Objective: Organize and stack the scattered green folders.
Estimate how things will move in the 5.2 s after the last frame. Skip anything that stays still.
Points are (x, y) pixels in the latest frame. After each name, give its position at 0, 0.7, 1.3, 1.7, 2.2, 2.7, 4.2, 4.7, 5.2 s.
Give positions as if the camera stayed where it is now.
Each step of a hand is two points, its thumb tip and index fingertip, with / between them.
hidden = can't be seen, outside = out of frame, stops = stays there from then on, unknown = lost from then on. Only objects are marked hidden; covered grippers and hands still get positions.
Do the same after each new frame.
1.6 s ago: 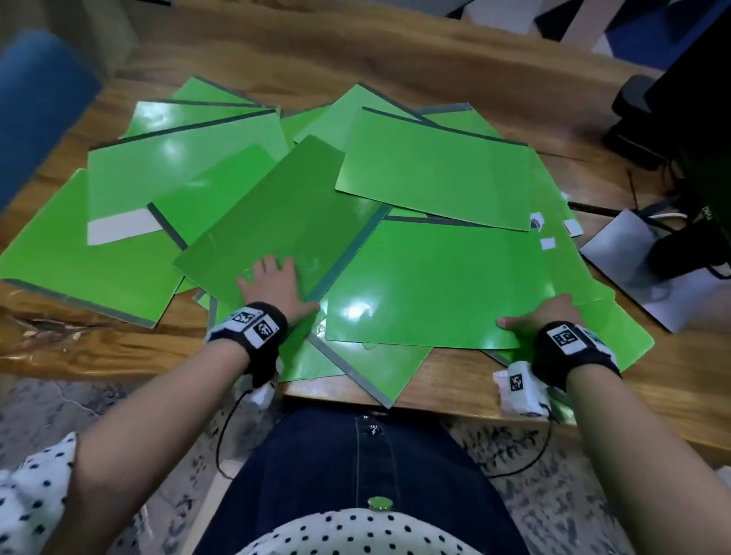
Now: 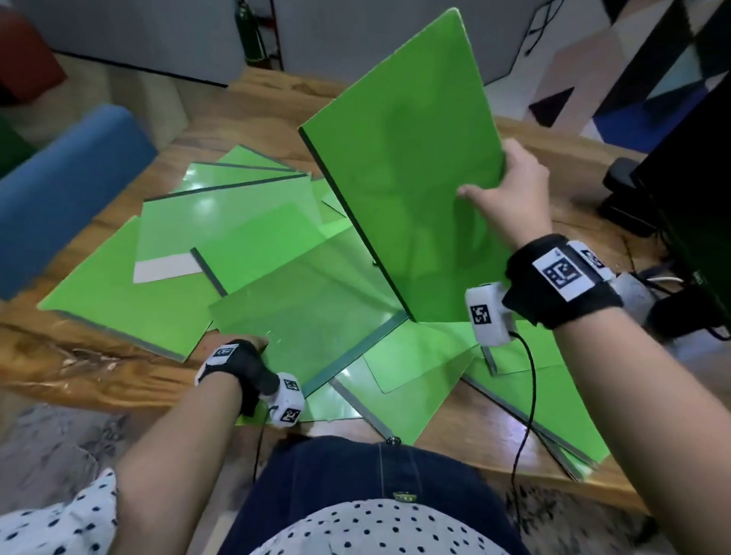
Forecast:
bright green folder with dark spine: (411, 177) (378, 178) (400, 231) (497, 193) (498, 219) (486, 234) (382, 314) (343, 262) (297, 276)
darker green folder with teal spine: (314, 309) (260, 249) (313, 232) (401, 180) (405, 189) (389, 192) (336, 236) (271, 191) (219, 206)
green folder with grey spine: (257, 243) (257, 243) (257, 243) (294, 290) (303, 285) (350, 291) (315, 261) (349, 385) (307, 385)
green folder labelled Permits: hidden hidden hidden hidden hidden hidden (500, 238) (487, 202) (422, 261)
left hand: (269, 352)/(242, 339) (196, 159)/(198, 130) (287, 125)/(291, 122) (275, 309)/(229, 307) (269, 308)/(260, 302) (320, 273)/(307, 255) (343, 313)/(308, 311) (309, 282)/(276, 281) (259, 286)/(227, 291)
right hand: (456, 186)/(482, 156) (463, 191)/(461, 179) (458, 213)/(471, 202) (545, 198)/(551, 186) (540, 219)/(546, 211) (537, 226)/(542, 218) (464, 298)/(473, 305) (516, 243)/(530, 223) (411, 274)/(409, 254)

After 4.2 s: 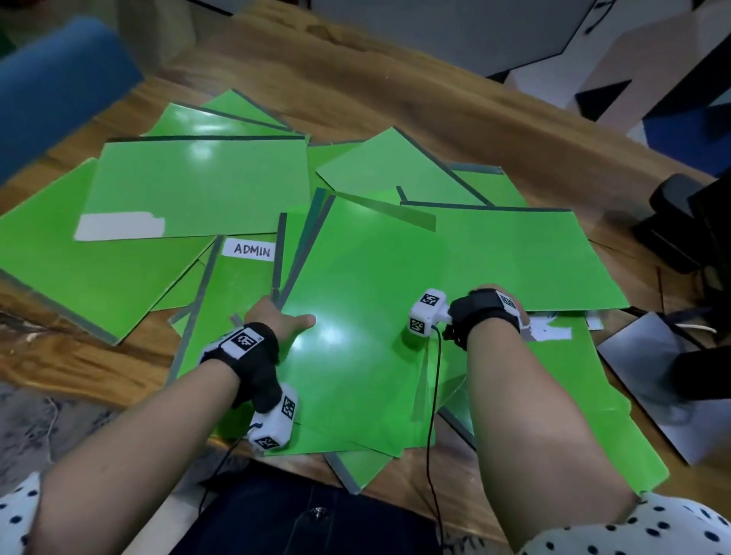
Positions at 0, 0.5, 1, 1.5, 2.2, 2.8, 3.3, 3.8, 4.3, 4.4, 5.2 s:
bright green folder with dark spine: (360, 320) (321, 256) (265, 263) (268, 288) (263, 288) (298, 287) (271, 275) (311, 230) (315, 232) (314, 235) (282, 328)
darker green folder with teal spine: (314, 223) (235, 158) (173, 167) (196, 205) (203, 200) hidden hidden hidden hidden hidden hidden
green folder with grey spine: (291, 246) (302, 409) (246, 399) (245, 411) (255, 411) (257, 426) (222, 429) hidden hidden hidden (255, 459)
green folder labelled Permits: (514, 254) (507, 208) (413, 273) (388, 297) (374, 301) (509, 141) (409, 326) (355, 351) (365, 342) (363, 340) (441, 247)
left hand: (313, 315)/(275, 304) (272, 276)/(238, 266) (214, 270)/(180, 269) (222, 294)/(182, 290) (226, 293)/(189, 292) (251, 286)/(219, 274) (234, 231)/(235, 256) (272, 304)/(216, 290) (272, 306)/(225, 304) (275, 311)/(229, 309) (238, 256)/(229, 292)
right hand: (459, 316)/(468, 325) (533, 264)/(554, 241) (396, 286)/(399, 260) (439, 317)/(486, 307) (443, 323)/(468, 322) (632, 189)/(630, 154) (500, 259)/(483, 236) (474, 326)/(511, 300) (451, 380)/(483, 402) (446, 369)/(461, 386) (517, 226)/(533, 244)

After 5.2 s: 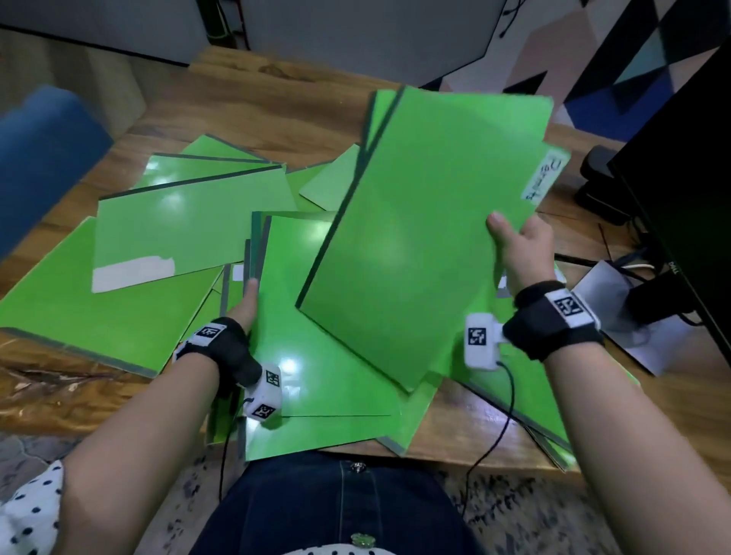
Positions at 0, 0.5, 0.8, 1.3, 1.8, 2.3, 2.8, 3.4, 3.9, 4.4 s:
bright green folder with dark spine: (303, 332) (283, 250) (290, 264) hidden hidden hidden hidden hidden hidden hidden
green folder labelled Permits: (428, 235) (359, 317) (370, 339) (328, 336) (346, 298) (438, 255) (507, 248) (500, 225) (492, 234) (498, 214)
pale green folder with dark spine: (333, 183) (333, 183) (333, 183) (333, 183) (333, 183) (333, 183) (391, 201) (391, 242) (386, 255) (388, 242)
left hand: (256, 275)/(248, 310) (265, 280)/(252, 302) (287, 292)/(257, 310) (298, 294)/(255, 314) (310, 270)/(282, 273) (374, 236)/(352, 240) (405, 271)/(402, 239) (416, 294)/(407, 294) (341, 237)/(310, 219) (336, 208)/(310, 196)
right hand: (485, 207)/(499, 219) (416, 260)/(432, 247) (422, 272)/(443, 258) (367, 320)/(409, 304) (391, 281)/(423, 289) (471, 223)/(491, 239) (529, 202)/(555, 207) (520, 183)/(546, 189) (508, 187)/(534, 192) (524, 170)/(546, 172)

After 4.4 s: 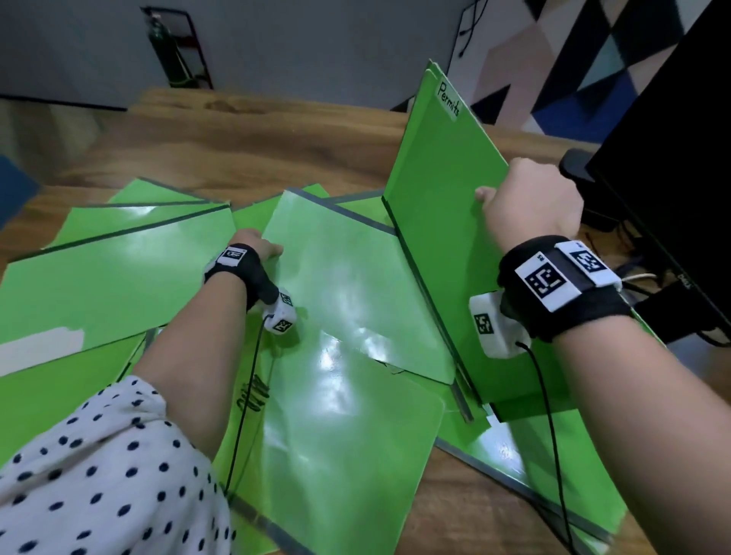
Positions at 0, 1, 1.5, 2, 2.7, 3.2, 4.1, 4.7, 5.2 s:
green folder labelled Permits: (463, 240) (349, 229) (323, 250) (333, 247) (355, 254) (363, 258) (412, 252) (386, 369) (438, 318)
pale green folder with dark spine: (348, 280) (165, 285) (124, 306) (88, 319) (204, 365) (209, 354) (117, 264) (181, 213) (290, 365)
pale green folder with blank white patch: (114, 280) (114, 280) (124, 246) (144, 244) (190, 301) (200, 285) (222, 155) (245, 96) (364, 485)
left hand: (281, 248)/(253, 236) (66, 305)/(52, 306) (54, 361)/(26, 335) (75, 345)/(71, 348) (233, 356)/(183, 345) (215, 366)/(172, 355) (114, 231)/(122, 207) (175, 200)/(137, 170) (245, 372)/(221, 346)
right hand: (485, 185)/(514, 185) (363, 168)/(396, 171) (329, 206)/(360, 204) (345, 198)/(375, 194) (374, 206)/(404, 208) (376, 209)/(406, 209) (432, 193)/(463, 204) (432, 330)/(458, 344) (440, 335)/(460, 347)

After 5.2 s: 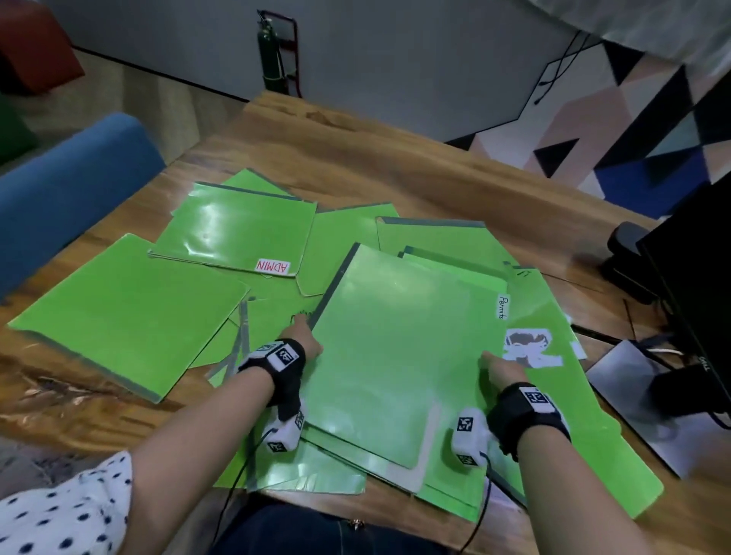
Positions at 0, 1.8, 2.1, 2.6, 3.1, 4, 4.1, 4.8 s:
pale green folder with dark spine: (383, 349) (424, 365) (425, 364) (427, 362) (446, 353) (435, 364) (436, 367) (476, 345)
lime green folder with grey spine: (131, 315) (122, 307) (98, 295) (240, 286) (329, 356) (352, 254) (371, 226) (386, 353)
green folder with black scribble: (291, 458) (291, 458) (291, 458) (291, 458) (291, 458) (322, 346) (338, 370) (381, 449)
left hand: (319, 347)/(301, 322) (184, 353)/(159, 362) (194, 322)/(185, 320) (271, 292)/(272, 290) (287, 410)/(258, 384) (311, 258)/(301, 243) (334, 211)/(315, 192) (346, 374)/(303, 350)
right hand: (479, 357)/(493, 372) (458, 342)/(485, 364) (458, 342)/(483, 361) (460, 343)/(487, 360) (461, 346)/(491, 362) (467, 341)/(494, 363) (468, 345)/(495, 364) (484, 353)/(496, 370)

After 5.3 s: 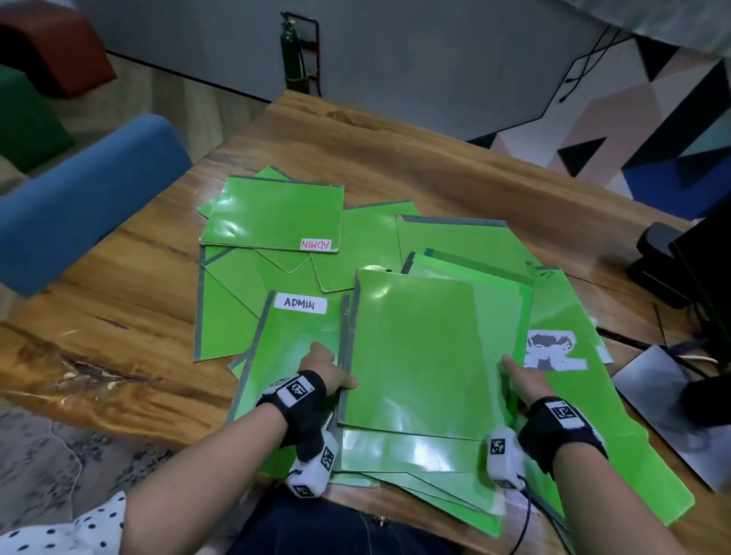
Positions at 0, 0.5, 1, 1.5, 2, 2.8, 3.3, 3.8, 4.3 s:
lime green folder with grey spine: (411, 355) (406, 372) (455, 361) (456, 356) (460, 356) (462, 357) (459, 355) (458, 348) (445, 341)
green folder with black ADMIN label: (286, 360) (286, 360) (286, 360) (286, 360) (305, 385) (308, 338) (313, 344) (303, 312) (293, 271)
green folder with red ADMIN label: (274, 214) (274, 214) (274, 214) (274, 214) (274, 214) (274, 217) (259, 250) (245, 244) (231, 328)
left hand: (356, 383)/(330, 364) (363, 380)/(334, 365) (418, 350)/(370, 326) (385, 354)/(361, 323) (288, 343)/(258, 339) (314, 261)/(292, 237) (333, 305)/(304, 276) (296, 294)/(276, 271) (290, 252)/(263, 236)
right hand: (498, 353)/(513, 376) (500, 354)/(518, 373) (501, 356)/(518, 377) (492, 377)/(524, 403) (492, 360)/(528, 387) (484, 359)/(519, 387) (484, 366)/(513, 394) (483, 355)/(518, 380) (473, 343)/(493, 367)

